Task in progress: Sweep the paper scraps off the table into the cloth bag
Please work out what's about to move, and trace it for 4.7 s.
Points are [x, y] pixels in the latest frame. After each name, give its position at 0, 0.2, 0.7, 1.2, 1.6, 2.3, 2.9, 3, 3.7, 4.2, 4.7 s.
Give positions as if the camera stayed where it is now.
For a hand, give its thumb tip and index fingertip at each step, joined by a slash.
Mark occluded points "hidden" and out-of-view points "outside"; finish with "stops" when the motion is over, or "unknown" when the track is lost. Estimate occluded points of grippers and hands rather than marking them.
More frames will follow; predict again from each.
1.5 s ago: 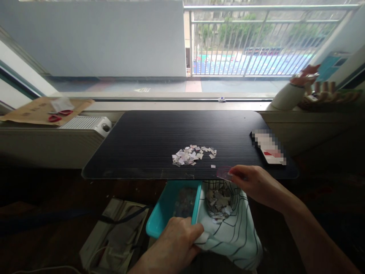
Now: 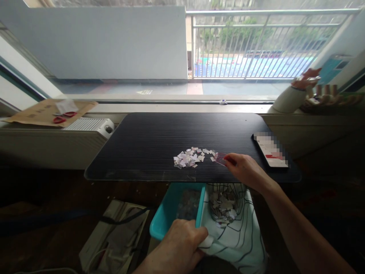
pink transparent protractor: [222, 159] [223, 166] [224, 157] [230, 159] [231, 158] [238, 157] stops
left hand: [198, 250]/[199, 248] [200, 248]/[200, 248] [199, 248]/[200, 248] [202, 250]/[201, 249] [201, 250]/[200, 249] [202, 251]/[201, 250] [203, 252]/[202, 251] [204, 253]/[203, 252] [205, 254]/[204, 253] stops
right hand: [227, 161]/[225, 164] [230, 167]/[229, 172] [228, 158]/[227, 163] [234, 161]/[234, 166] [235, 161]/[235, 164] [229, 170]/[222, 168] [227, 173]/[219, 168] [227, 172]/[219, 170] [226, 173]/[218, 171] [229, 171]/[217, 163] [228, 171]/[216, 168]

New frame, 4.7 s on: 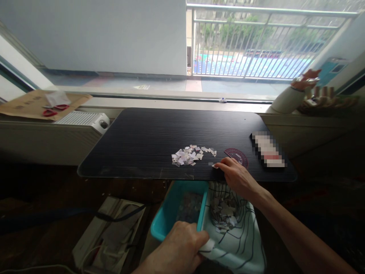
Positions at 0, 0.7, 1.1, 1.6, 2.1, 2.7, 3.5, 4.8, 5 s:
pink transparent protractor: [237, 156] [235, 154] [217, 150] [211, 149] [226, 154] [229, 171] [214, 168] [211, 157] [214, 159]
teal plastic bin: [181, 209] [183, 208] [175, 204] hidden hidden [174, 202] [184, 199] [164, 206] [164, 206]
striped cloth bag: [234, 227] [234, 226] [224, 217] hidden hidden [223, 218] [231, 224] [216, 221] [216, 222]
left hand: [203, 252]/[201, 251] [202, 252]/[201, 249] [198, 244]/[193, 236] unknown
right hand: [226, 169]/[214, 166] [235, 161]/[239, 153] [233, 159]/[234, 153] [216, 153]/[216, 145] [231, 156]/[229, 158] [240, 174]/[234, 176] [224, 171]/[218, 169] [219, 160]/[216, 157] [221, 161]/[219, 159]

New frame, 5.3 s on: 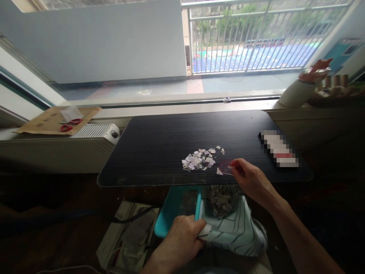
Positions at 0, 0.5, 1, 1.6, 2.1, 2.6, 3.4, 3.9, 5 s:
pink transparent protractor: [226, 167] [221, 159] [225, 163] [227, 159] [226, 162] [226, 161] [230, 171] [232, 171] [231, 154]
teal plastic bin: [180, 210] [182, 209] [182, 209] [181, 209] [181, 210] [180, 210] [184, 209] [188, 206] [189, 205]
striped cloth bag: [232, 224] [233, 224] [233, 225] [232, 224] [232, 223] [232, 224] [237, 225] [240, 223] [239, 220]
left hand: [198, 240]/[199, 239] [201, 241]/[202, 237] [200, 240]/[201, 238] [199, 238]/[200, 236] [198, 239]/[201, 237] [198, 239]/[200, 238] [203, 240]/[206, 239] [210, 239]/[210, 237] [209, 236]/[210, 234]
right hand: [234, 170]/[231, 169] [229, 163]/[226, 161] [234, 165]/[231, 163] [233, 159]/[230, 158] [235, 163]/[232, 162] [232, 161]/[229, 159] [237, 169]/[235, 169] [246, 175]/[245, 176] [239, 154]/[237, 154]

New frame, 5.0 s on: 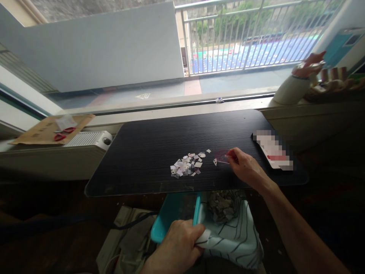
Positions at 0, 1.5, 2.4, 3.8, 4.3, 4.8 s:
pink transparent protractor: [223, 158] [228, 178] [205, 170] [221, 169] stops
striped cloth bag: [230, 230] [229, 228] [226, 229] hidden hidden [226, 220]
right hand: [229, 159]/[227, 158] [239, 180]/[238, 184] [214, 170]/[211, 171] [288, 153]/[275, 147] [286, 158]/[274, 154] [248, 166]/[242, 159]

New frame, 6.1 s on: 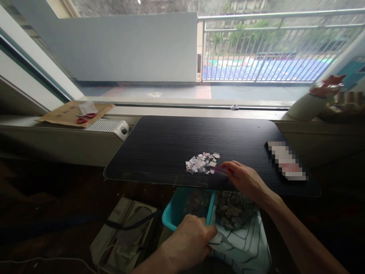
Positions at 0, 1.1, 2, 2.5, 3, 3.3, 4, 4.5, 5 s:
pink transparent protractor: [221, 170] [212, 180] [212, 183] [225, 186] [222, 164] [225, 168] [227, 175] [216, 169] [214, 171]
teal plastic bin: [190, 208] [195, 207] [193, 207] [181, 208] [178, 207] [178, 206] [180, 206] [193, 208] [194, 207]
striped cloth bag: [241, 231] [246, 235] [244, 236] [231, 231] [230, 230] [229, 230] [232, 231] [245, 236] [245, 236]
left hand: [207, 247]/[208, 241] [215, 249]/[213, 242] [213, 247]/[212, 241] [199, 241]/[200, 237] [195, 239]/[197, 236] [195, 237]/[197, 235] [197, 241]/[199, 237] [210, 251]/[211, 244] [213, 251]/[212, 244]
right hand: [229, 171]/[221, 168] [220, 181]/[212, 178] [221, 184]/[212, 181] [236, 187]/[228, 186] [230, 166]/[222, 164] [234, 169]/[226, 166] [236, 176]/[228, 174] [224, 168]/[217, 167] [221, 174]/[215, 173]

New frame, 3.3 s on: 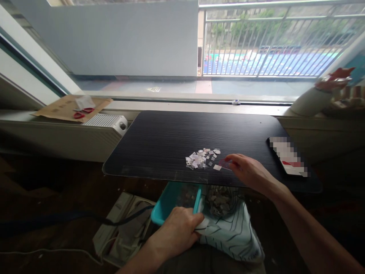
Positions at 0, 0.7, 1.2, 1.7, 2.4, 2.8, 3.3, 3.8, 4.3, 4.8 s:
pink transparent protractor: [225, 164] [228, 171] [216, 165] [214, 167] [220, 161] [219, 159] [215, 164] [214, 166] [207, 176] [204, 175]
teal plastic bin: [178, 202] [180, 202] [193, 203] [194, 203] [193, 202] [193, 202] [193, 203] stops
striped cloth bag: [229, 225] [232, 226] [245, 231] [245, 231] [245, 230] [244, 229] [244, 230] [244, 228] [243, 230] [241, 232]
left hand: [195, 232]/[197, 229] [197, 235]/[199, 231] [210, 245]/[211, 238] [213, 245]/[212, 238] [212, 241]/[210, 236] [211, 242]/[210, 237] [212, 242]/[211, 236] [212, 243]/[211, 237] [213, 242]/[211, 237] [210, 243]/[209, 236]
right hand: [235, 165]/[227, 162] [237, 172]/[229, 170] [224, 164]/[218, 163] [221, 170]/[215, 169] [227, 163]/[221, 160] [226, 161]/[220, 159] [223, 166]/[217, 164] [222, 167]/[215, 165] [216, 176]/[209, 175] [211, 178]/[204, 177]

